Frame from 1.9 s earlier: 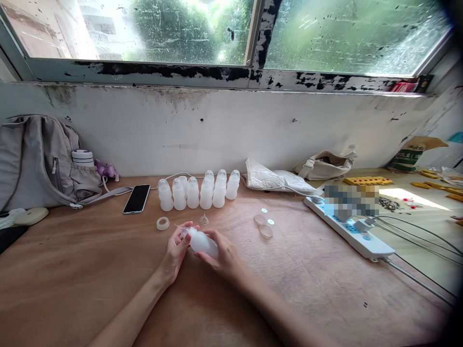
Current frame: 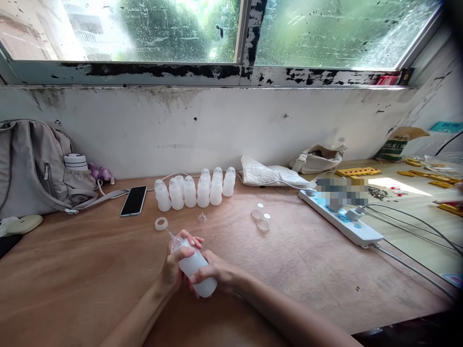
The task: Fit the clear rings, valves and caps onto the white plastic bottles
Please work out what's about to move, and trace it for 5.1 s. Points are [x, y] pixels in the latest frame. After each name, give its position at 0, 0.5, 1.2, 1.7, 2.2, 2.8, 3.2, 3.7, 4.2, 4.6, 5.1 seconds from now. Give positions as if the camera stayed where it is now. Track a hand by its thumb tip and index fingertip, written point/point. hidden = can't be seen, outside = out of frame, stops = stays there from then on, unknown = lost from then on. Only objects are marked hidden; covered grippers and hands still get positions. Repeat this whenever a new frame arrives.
white plastic bottle with nipple ring: [196, 269] [196, 251] [192, 233] [186, 229] [192, 234] [192, 238] [192, 240] [191, 242] [190, 244] [191, 246] [193, 247]
clear plastic cap: [263, 225] [263, 225] [263, 225] [237, 223] [223, 223] [217, 233] [217, 235] [215, 237] [213, 240] stops
left hand: [192, 251]/[192, 248] [188, 232]/[199, 227] [193, 233]/[196, 227] [186, 228]/[185, 222] [190, 230]/[189, 227] [192, 233]/[190, 232] [193, 236]/[191, 235] [193, 237]/[190, 237] [193, 240]/[189, 238] [194, 241]/[190, 241] [196, 246]/[191, 243]
right hand: [193, 281]/[190, 280] [195, 245]/[185, 255] [256, 211]/[255, 211] [236, 220]/[236, 215] [230, 218]/[227, 215] [224, 227]/[220, 224] [222, 230]/[219, 227] [222, 231]/[219, 231] [222, 234]/[220, 234] stops

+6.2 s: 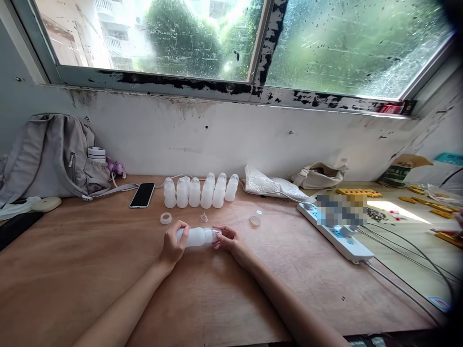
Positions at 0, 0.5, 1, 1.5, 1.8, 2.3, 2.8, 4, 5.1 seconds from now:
white plastic bottle with nipple ring: [195, 237] [210, 156] [200, 178] stops
clear plastic cap: [213, 236] [229, 157] [203, 166] [202, 173] stops
clear screw ring: [166, 219] [166, 219] [166, 219] [166, 219] [166, 219] [166, 219] [165, 218] [193, 236] [197, 243]
clear nipple valve: [204, 217] [204, 217] [204, 217] [204, 217] [204, 217] [204, 218] [221, 224] [206, 231] [208, 236]
left hand: [189, 227]/[190, 232] [181, 218]/[181, 212] [182, 222]/[186, 217] [182, 222]/[186, 218] [181, 222]/[185, 218] [179, 222]/[183, 217] [183, 227]/[187, 221] [200, 237]/[201, 234] [207, 247]/[209, 234]
right hand: [218, 235]/[213, 228] [230, 159]/[231, 151] [200, 169]/[199, 165] [198, 176]/[197, 173] [202, 171]/[199, 167] [207, 220]/[205, 214] [219, 226]/[218, 220] [214, 233]/[210, 225] [208, 238]/[209, 229]

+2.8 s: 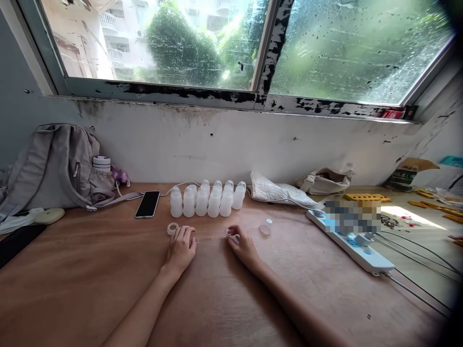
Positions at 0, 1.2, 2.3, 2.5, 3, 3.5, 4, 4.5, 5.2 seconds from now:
clear screw ring: [172, 228] [202, 248] [208, 255] [210, 256] stops
clear nipple valve: [231, 234] [216, 243] [220, 249] [216, 253] stops
left hand: [191, 238]/[196, 232] [211, 250]/[212, 246] [219, 261]/[221, 247] [219, 261]/[222, 247] [217, 253]/[218, 246] [216, 255]/[218, 248] [215, 257]/[219, 247] [215, 259]/[219, 249] [214, 258]/[217, 250]
right hand: [229, 237]/[228, 231] [225, 246]/[221, 236] [220, 251]/[220, 241] [218, 252]/[218, 248] [221, 249]/[218, 247] [221, 251]/[220, 250] [222, 257]/[220, 249] [222, 259]/[221, 253] [220, 257]/[219, 253]

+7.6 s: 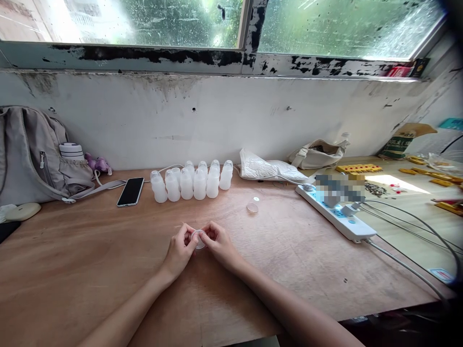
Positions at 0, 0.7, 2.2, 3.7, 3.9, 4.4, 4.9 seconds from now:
clear screw ring: [199, 239] [198, 238] [195, 236] [215, 215] stops
clear nipple valve: [199, 239] [198, 237] [198, 231] [219, 215] stops
white plastic bottle: [176, 174] [176, 174] [176, 174] [176, 174] [176, 174] [175, 171] [179, 162]
left hand: [198, 233]/[197, 238] [197, 236]/[198, 235] [192, 233]/[194, 230] [176, 163]/[175, 161] [178, 168]/[174, 167] [181, 169]/[177, 167] [186, 156]/[187, 151]
right hand: [200, 232]/[201, 235] [200, 233]/[201, 234] [205, 226]/[201, 220] [223, 206]/[222, 212] stops

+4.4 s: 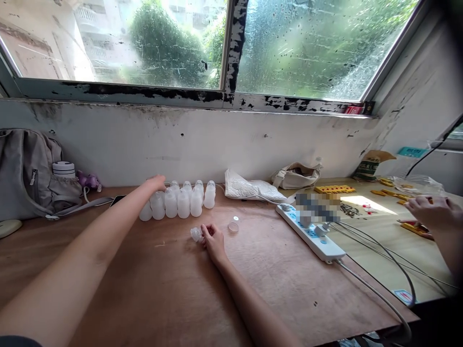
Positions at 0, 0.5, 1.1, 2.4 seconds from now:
white plastic bottle: [161, 190] [160, 184] [175, 235] [175, 240]
left hand: [167, 188]/[164, 186] [167, 179]/[170, 174] [181, 240]/[172, 217] [177, 247]/[176, 231]

